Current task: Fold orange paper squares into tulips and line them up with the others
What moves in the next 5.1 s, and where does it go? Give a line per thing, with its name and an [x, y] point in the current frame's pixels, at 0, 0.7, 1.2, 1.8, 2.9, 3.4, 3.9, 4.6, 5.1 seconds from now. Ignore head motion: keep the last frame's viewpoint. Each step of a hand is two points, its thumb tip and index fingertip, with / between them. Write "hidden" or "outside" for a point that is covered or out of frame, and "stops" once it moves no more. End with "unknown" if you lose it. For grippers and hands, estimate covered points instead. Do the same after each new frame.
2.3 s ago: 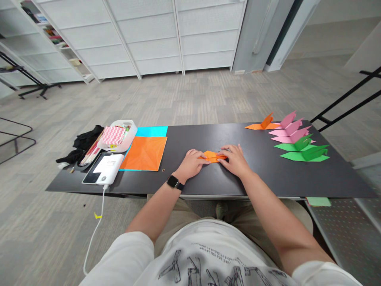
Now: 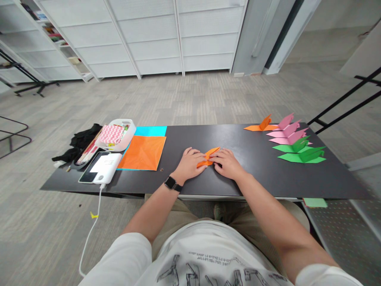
right hand: [215, 163]/[208, 162] [212, 162]/[210, 163] [212, 161]/[212, 163] [211, 161]/[212, 163] [211, 160]/[209, 155] [216, 159]/[213, 155] [219, 159]/[216, 155] [213, 159]/[209, 157] [213, 160]/[209, 157]

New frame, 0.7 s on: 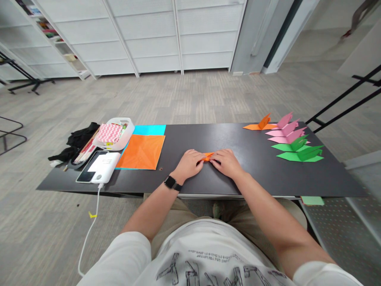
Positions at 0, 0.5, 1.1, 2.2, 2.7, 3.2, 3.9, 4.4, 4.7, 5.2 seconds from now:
right hand: [211, 160]/[210, 162] [211, 160]/[211, 162] [210, 159]/[211, 161] [211, 159]/[208, 154] [216, 158]/[212, 154] [218, 157]/[215, 154] [212, 158]/[209, 156] [212, 158]/[208, 156] [212, 158]/[208, 156] [210, 159]/[208, 159]

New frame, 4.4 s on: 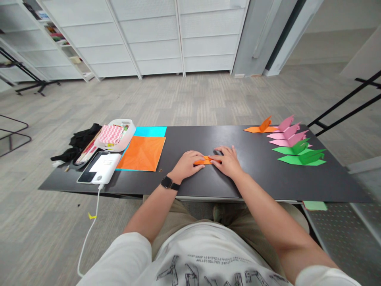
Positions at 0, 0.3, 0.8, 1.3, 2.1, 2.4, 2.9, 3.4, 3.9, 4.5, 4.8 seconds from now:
partly folded orange origami paper: [206, 160] [207, 160] [206, 160] [207, 160] [208, 157] [207, 148] [209, 129] [214, 131] [213, 131] [210, 133] [209, 133]
left hand: [204, 165]/[206, 162] [204, 164]/[207, 164] [204, 162]/[207, 162] [205, 159]/[205, 160] [205, 159]/[205, 159] [202, 150]/[204, 152] [200, 131]/[201, 132] [204, 137]/[205, 136] stops
right hand: [212, 161]/[208, 158] [212, 161]/[208, 158] [210, 161]/[208, 161] [211, 159]/[209, 157] [212, 158]/[210, 157] [211, 150]/[210, 149] [212, 133]/[224, 120] [206, 136]/[205, 135] [206, 137]/[205, 135] [206, 139]/[203, 139] [207, 138]/[206, 134]

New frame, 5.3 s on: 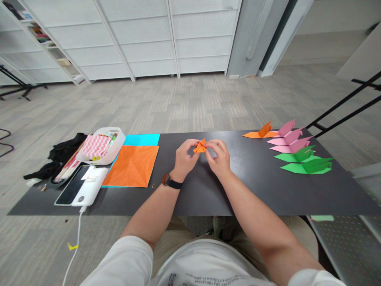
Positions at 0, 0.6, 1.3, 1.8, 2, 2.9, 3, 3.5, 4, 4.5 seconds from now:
partly folded orange origami paper: [201, 147] [202, 147] [202, 145] [199, 148] [199, 149] [203, 147] [204, 147] [207, 148] [209, 148] [211, 148]

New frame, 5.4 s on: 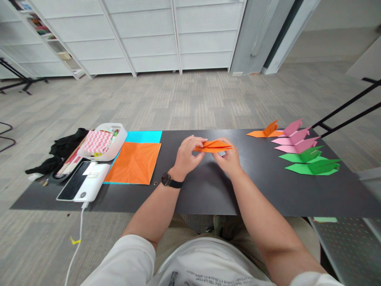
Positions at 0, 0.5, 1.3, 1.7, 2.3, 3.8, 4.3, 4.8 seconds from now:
partly folded orange origami paper: [213, 146] [214, 147] [213, 145] [213, 149] [207, 152] [210, 162] stops
left hand: [204, 150]/[204, 149] [204, 150]/[205, 149] [206, 148]/[205, 149] [203, 147]/[204, 147] [200, 150]/[205, 150] [208, 161]/[213, 154] [208, 160]/[211, 150] [207, 159]/[212, 156]
right hand: [212, 149]/[210, 147] [212, 149]/[210, 147] [212, 148]/[209, 147] [212, 149]/[208, 148] [212, 151]/[206, 150] [213, 160]/[209, 159] [213, 161]/[209, 158] [216, 158]/[209, 158]

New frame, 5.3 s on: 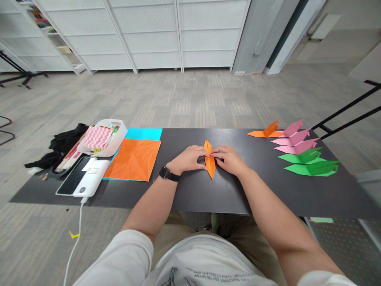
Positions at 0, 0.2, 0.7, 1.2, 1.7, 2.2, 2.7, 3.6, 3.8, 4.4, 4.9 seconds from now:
left hand: [206, 167]/[210, 159] [206, 168]/[209, 160] [209, 164]/[209, 161] [208, 162]/[208, 160] [207, 158]/[206, 158] [207, 160]/[205, 159] [206, 158]/[210, 141] [208, 158]/[210, 155] [208, 159]/[209, 156] stops

